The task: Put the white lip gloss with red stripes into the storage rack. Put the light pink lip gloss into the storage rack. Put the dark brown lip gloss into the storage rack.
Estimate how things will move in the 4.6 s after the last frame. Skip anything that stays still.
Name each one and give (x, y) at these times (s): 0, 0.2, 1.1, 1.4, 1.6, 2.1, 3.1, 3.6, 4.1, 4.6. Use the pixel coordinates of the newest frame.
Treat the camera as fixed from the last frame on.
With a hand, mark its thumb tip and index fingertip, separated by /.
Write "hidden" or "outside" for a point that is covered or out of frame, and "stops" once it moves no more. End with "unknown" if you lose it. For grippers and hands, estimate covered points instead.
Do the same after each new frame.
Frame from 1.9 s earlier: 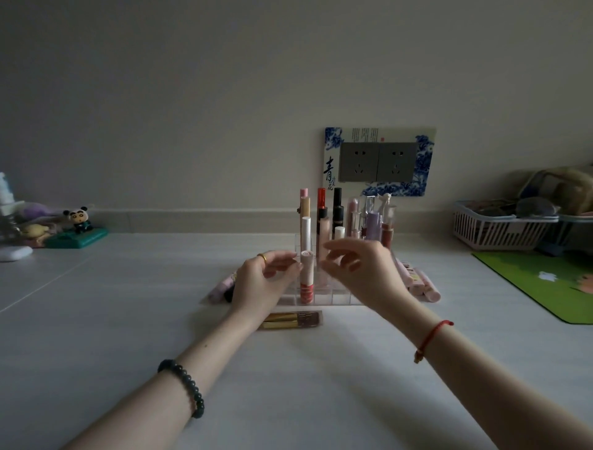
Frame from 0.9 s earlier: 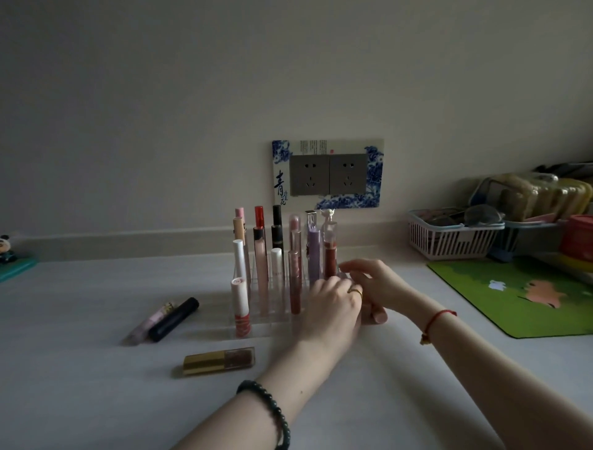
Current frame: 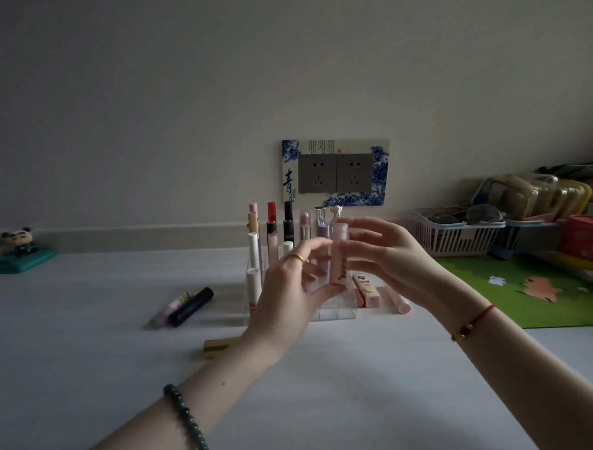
light pink lip gloss: (339, 254) (316, 258) (274, 292) stops
reddish brown lip gloss: (358, 293) (358, 293) (358, 293) (358, 293) (358, 293) (358, 293) (358, 287) (371, 261) (365, 252) (323, 248)
left hand: (351, 290)/(336, 242) (317, 294)/(308, 254) (231, 290)/(236, 278) (231, 292)/(236, 282) (234, 296)/(239, 283) (236, 298)/(242, 289) stops
right hand: (342, 249)/(334, 223) (316, 252)/(314, 224) (270, 280)/(269, 266) (268, 285)/(268, 268) (276, 284)/(277, 262) (363, 267)/(357, 250) (353, 311)/(334, 273) (367, 285)/(361, 238) (366, 236)/(360, 219) (324, 237)/(332, 217)

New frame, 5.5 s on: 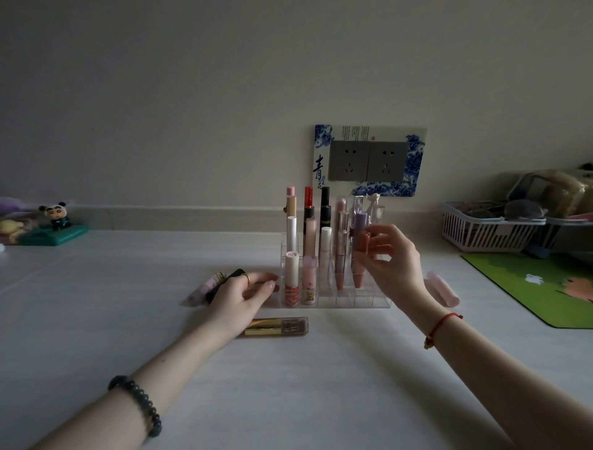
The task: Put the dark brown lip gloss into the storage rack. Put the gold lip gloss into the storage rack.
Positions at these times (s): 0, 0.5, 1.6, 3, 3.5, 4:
gold lip gloss: (275, 327) (275, 327) (396, 218) (377, 258) stops
left hand: (273, 282)/(279, 276) (276, 287)/(281, 277) (287, 293)/(280, 269) (286, 295)/(280, 269) (286, 290)/(279, 262) (218, 287)/(216, 252)
right hand: (354, 254)/(363, 232) (366, 234)/(377, 214) (394, 237)/(397, 204) (372, 266)/(375, 238) (374, 263)/(389, 228) (232, 304)/(230, 263)

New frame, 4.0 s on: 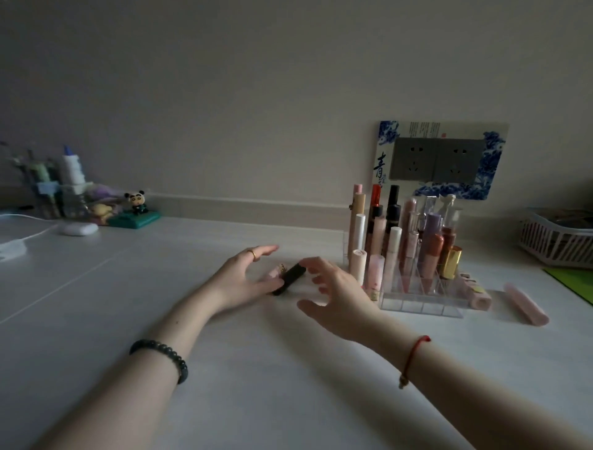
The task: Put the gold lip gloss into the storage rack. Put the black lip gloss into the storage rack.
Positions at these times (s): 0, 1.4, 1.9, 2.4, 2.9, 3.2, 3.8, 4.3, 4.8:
black lip gloss: (289, 278) (406, 253) (395, 277) stops
light pink lip gloss: (274, 274) (274, 274) (274, 274) (274, 274) (274, 274) (266, 279) (273, 265) (431, 248) (418, 275)
left hand: (282, 278)/(280, 244) (347, 277)/(347, 254) (351, 293)/(344, 264) (348, 292)/(339, 261) (288, 271)/(271, 242) (276, 289)/(260, 271) (276, 264)/(273, 260) (334, 267)/(323, 247) (353, 290)/(342, 258)
right hand: (298, 296)/(297, 257) (400, 258)/(402, 245) (390, 276)/(393, 265) (388, 280)/(396, 266) (328, 283)/(319, 256) (285, 284)/(272, 248) (276, 266)/(278, 262) (424, 247)/(431, 242) (414, 264)/(413, 271)

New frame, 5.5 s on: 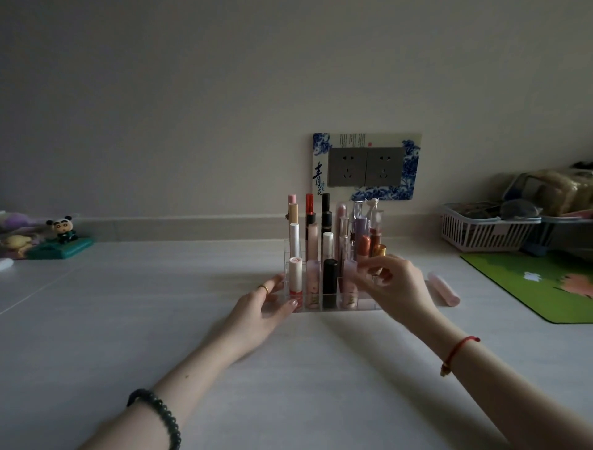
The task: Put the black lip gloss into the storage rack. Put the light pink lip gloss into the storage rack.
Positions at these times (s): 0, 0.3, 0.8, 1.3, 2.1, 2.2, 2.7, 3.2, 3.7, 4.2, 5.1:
square patterned pink lip gloss: (401, 283) (401, 283) (399, 278) (416, 252) (373, 262) (370, 263) (365, 282) stops
pale pink round lip gloss: (444, 289) (444, 289) (444, 289) (444, 289) (444, 289) (444, 289) (444, 289) (444, 289) (439, 283) (416, 249) (384, 283)
right hand: (349, 271)/(354, 264) (413, 231)/(415, 218) (389, 272)/(396, 266) (408, 252)/(412, 244) (364, 265)/(374, 246) (362, 266)/(370, 248) (362, 280)/(363, 265) (408, 239)/(411, 231) (430, 272)/(443, 265) (418, 245)/(415, 220) (387, 276)/(377, 261)

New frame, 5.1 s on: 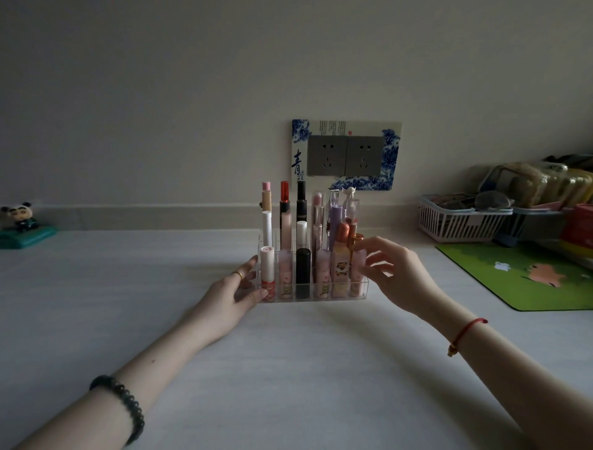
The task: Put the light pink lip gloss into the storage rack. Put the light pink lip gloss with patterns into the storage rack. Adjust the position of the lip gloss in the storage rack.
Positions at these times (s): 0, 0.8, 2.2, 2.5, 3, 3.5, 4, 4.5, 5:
right hand: (361, 266)/(351, 251) (348, 221)/(343, 215) (335, 229)/(332, 224) (341, 218)/(340, 212) (353, 231)/(355, 229) (338, 212)/(336, 210) (329, 222)/(328, 218) (334, 221)/(332, 220) (371, 204)/(369, 202)

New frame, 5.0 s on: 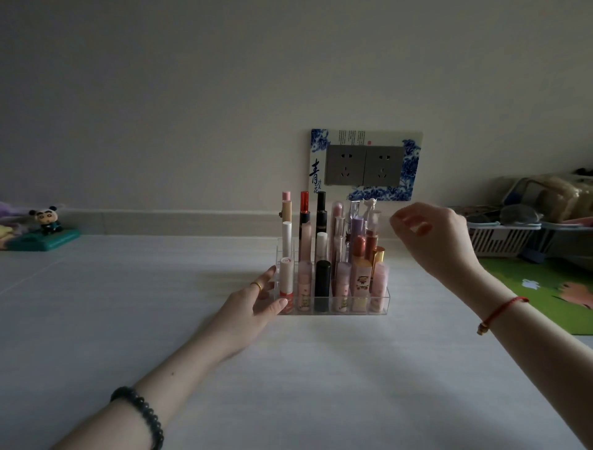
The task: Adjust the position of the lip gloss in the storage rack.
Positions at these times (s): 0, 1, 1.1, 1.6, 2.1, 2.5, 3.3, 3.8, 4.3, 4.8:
left hand: (286, 297)/(278, 260) (284, 286)/(279, 283) (284, 285)/(280, 283) (283, 282)/(279, 279) (292, 228)/(283, 225) (295, 236)/(289, 234) (298, 259)/(275, 249) (292, 285)/(280, 279) stops
right hand: (394, 217)/(393, 215) (374, 284)/(377, 277) (374, 284)/(378, 278) (373, 290)/(379, 277) (391, 274)/(380, 276) (391, 273)/(381, 277) (390, 274)/(380, 277) (390, 275)/(379, 278) (391, 273)/(385, 272) (357, 270)/(355, 259)

